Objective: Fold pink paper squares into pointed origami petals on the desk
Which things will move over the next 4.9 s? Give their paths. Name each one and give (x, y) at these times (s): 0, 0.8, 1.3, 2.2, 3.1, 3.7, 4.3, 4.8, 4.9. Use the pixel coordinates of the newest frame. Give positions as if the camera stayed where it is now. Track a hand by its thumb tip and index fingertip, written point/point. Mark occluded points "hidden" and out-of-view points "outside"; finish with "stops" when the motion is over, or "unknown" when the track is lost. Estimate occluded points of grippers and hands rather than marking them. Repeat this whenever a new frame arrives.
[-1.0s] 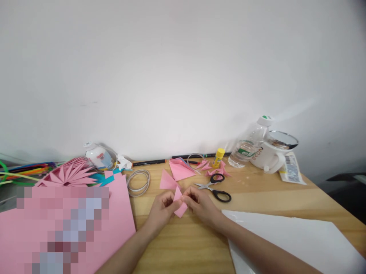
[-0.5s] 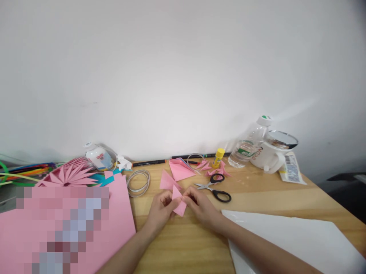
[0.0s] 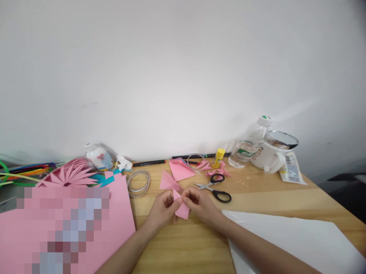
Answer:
folded pink origami paper: (181, 206) (185, 211) (183, 206) (185, 200) (185, 198) (183, 194) (180, 208) stops
left hand: (184, 199)/(178, 206) (180, 197)/(179, 205) (179, 195)/(178, 202) (182, 197)/(179, 202) (181, 198)/(183, 196) (180, 198)/(183, 201) (181, 202)/(182, 204) (185, 206)/(184, 209) (185, 207)/(184, 208)
right hand: (183, 199)/(185, 204) (187, 202)/(187, 206) (189, 198)/(183, 199) (186, 197)/(184, 191) (185, 195)/(183, 190) (182, 196)/(184, 191) (184, 205)/(189, 201) (185, 205)/(185, 205) (185, 205)/(185, 204)

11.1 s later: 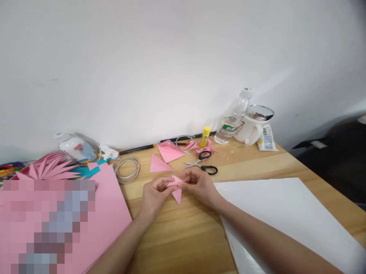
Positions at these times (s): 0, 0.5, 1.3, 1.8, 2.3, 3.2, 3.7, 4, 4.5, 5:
folded pink origami paper: (177, 190) (177, 190) (175, 192) (173, 188) (175, 189) (176, 188) (177, 188) (177, 190) (176, 190) (177, 198)
left hand: (178, 187)/(174, 182) (178, 188)/(175, 183) (177, 188)/(175, 183) (174, 184)/(171, 179) (177, 184)/(174, 178) (175, 183)/(175, 183) (176, 182)/(175, 176) (179, 183)/(179, 181) (178, 184)/(178, 185) (179, 187)/(175, 195)
right hand: (179, 187)/(181, 178) (178, 188)/(182, 182) (180, 191)/(183, 183) (177, 196)/(181, 181) (177, 184)/(177, 181) (178, 181)/(177, 182) (178, 182)/(177, 182) (177, 183)/(178, 179) (178, 184)/(177, 181) (178, 188)/(182, 191)

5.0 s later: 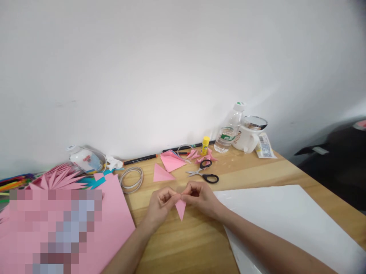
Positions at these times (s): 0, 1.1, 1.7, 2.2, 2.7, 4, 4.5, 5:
folded pink origami paper: (181, 206) (177, 183) (177, 187) (178, 189) (174, 192) stops
left hand: (183, 196)/(179, 203) (178, 188)/(174, 182) (181, 191)/(180, 192) (183, 191)/(181, 194) (179, 190)/(176, 191) (174, 192)/(175, 188) (178, 192)/(179, 189) (179, 190)/(178, 191)
right hand: (181, 197)/(185, 200) (182, 190)/(183, 191) (181, 191)/(181, 186) (180, 192)/(181, 193) (181, 193)/(180, 191) (180, 193)/(180, 193) (180, 192)/(181, 188) (179, 193)/(182, 194)

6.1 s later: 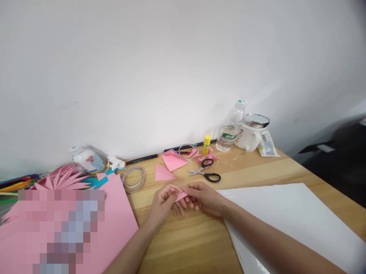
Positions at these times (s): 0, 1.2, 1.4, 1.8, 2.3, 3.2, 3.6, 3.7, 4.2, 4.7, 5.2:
right hand: (183, 189)/(186, 201) (181, 188)/(186, 198) (182, 187)/(187, 199) (183, 188)/(186, 196) (183, 191)/(185, 199) (181, 190)/(188, 197) (181, 190)/(186, 198) (182, 189)/(185, 197) (180, 194)/(181, 191) (182, 189)/(185, 195) (182, 191)/(186, 195)

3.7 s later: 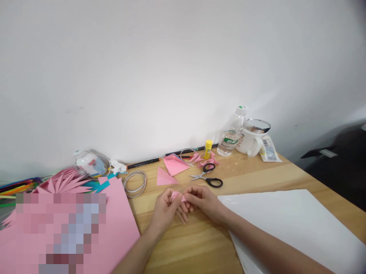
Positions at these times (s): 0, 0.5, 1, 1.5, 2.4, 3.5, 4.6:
folded pink origami paper: (178, 196) (180, 194) (182, 193) (185, 192) (188, 190) (186, 197) (187, 198)
left hand: (185, 193)/(181, 200) (186, 195)/(184, 198) (189, 199)/(189, 201) (189, 197)/(186, 204) (188, 197)/(189, 198) (186, 195)/(185, 203) (187, 197)/(186, 204)
right hand: (185, 194)/(187, 202) (183, 199)/(183, 196) (185, 193)/(187, 200) (185, 195)/(188, 200) (188, 190)/(190, 193) stops

